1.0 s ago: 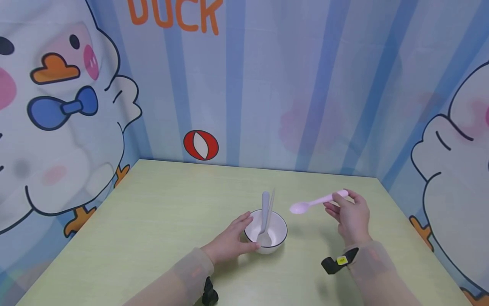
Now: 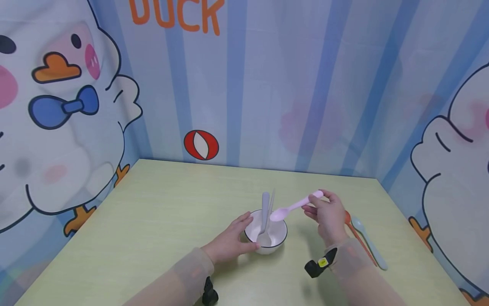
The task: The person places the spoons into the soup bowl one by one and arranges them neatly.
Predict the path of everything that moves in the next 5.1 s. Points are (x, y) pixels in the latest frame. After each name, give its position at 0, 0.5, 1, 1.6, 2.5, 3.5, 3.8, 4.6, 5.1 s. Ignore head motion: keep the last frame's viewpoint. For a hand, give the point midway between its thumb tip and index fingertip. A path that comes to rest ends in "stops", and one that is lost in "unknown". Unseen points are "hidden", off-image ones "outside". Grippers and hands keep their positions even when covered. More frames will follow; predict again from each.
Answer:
pink plastic spoon: (296, 205) (288, 211) (282, 217) (277, 221) (273, 221) stops
right hand: (308, 190) (299, 193) (292, 196) (283, 198) (276, 197) (278, 195) (285, 197) (319, 210) (340, 217)

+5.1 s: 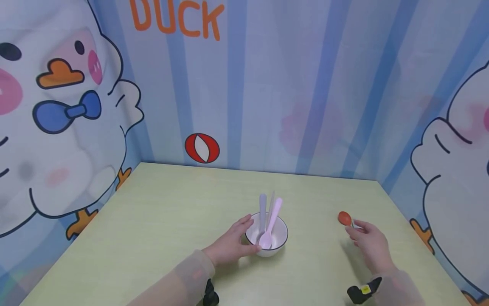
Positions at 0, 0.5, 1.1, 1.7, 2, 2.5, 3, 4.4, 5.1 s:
orange plastic spoon: (355, 234) (355, 234) (357, 238) (355, 238) (351, 237) (349, 238) (348, 237) (347, 229) (346, 225)
right hand: (341, 219) (352, 227) (352, 235) (349, 239) (347, 240) (348, 244) (347, 243) (345, 227) (347, 218)

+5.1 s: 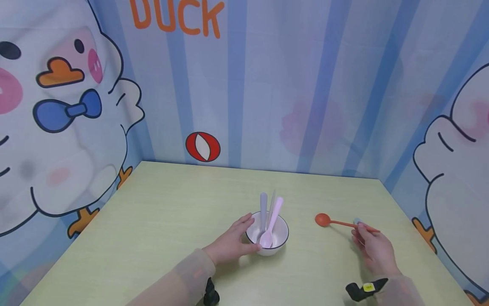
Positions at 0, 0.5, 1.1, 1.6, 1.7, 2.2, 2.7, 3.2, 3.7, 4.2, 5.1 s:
orange plastic spoon: (347, 224) (344, 230) (337, 222) (328, 207) (325, 204) (306, 201) (292, 210) (285, 216) (282, 219) (280, 222) (277, 223)
right hand: (349, 217) (350, 214) (344, 207) (337, 194) (334, 191) (315, 188) (302, 193) (293, 198) (289, 200) (286, 201) (283, 201)

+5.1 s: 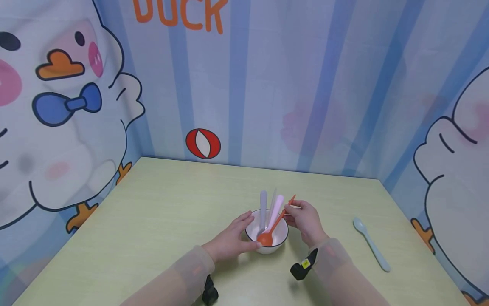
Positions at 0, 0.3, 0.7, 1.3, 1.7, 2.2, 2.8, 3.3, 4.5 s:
right hand: (283, 200) (283, 201) (283, 202) (288, 202) (298, 207) (311, 212) (330, 216) (351, 218) (365, 240)

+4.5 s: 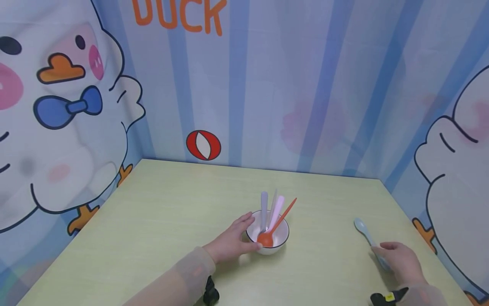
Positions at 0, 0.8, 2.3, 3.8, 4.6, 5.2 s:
light blue plastic spoon: (372, 243) (372, 243) (364, 232) (364, 227) (366, 223) (365, 218)
right hand: (367, 241) (365, 247) (363, 231) (367, 217) (374, 208) (377, 203)

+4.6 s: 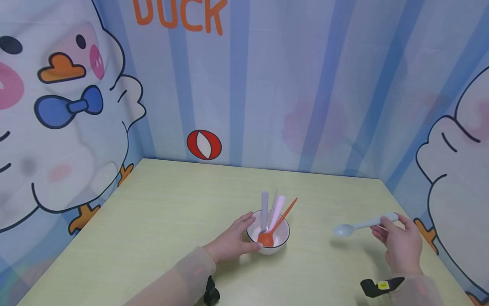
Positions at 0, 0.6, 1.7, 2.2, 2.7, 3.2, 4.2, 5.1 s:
light blue plastic spoon: (367, 224) (367, 219) (338, 205) (323, 204) (311, 206) (303, 208) (292, 216) (285, 225)
right hand: (375, 208) (378, 203) (349, 191) (336, 189) (324, 191) (316, 193) (304, 197) (297, 205)

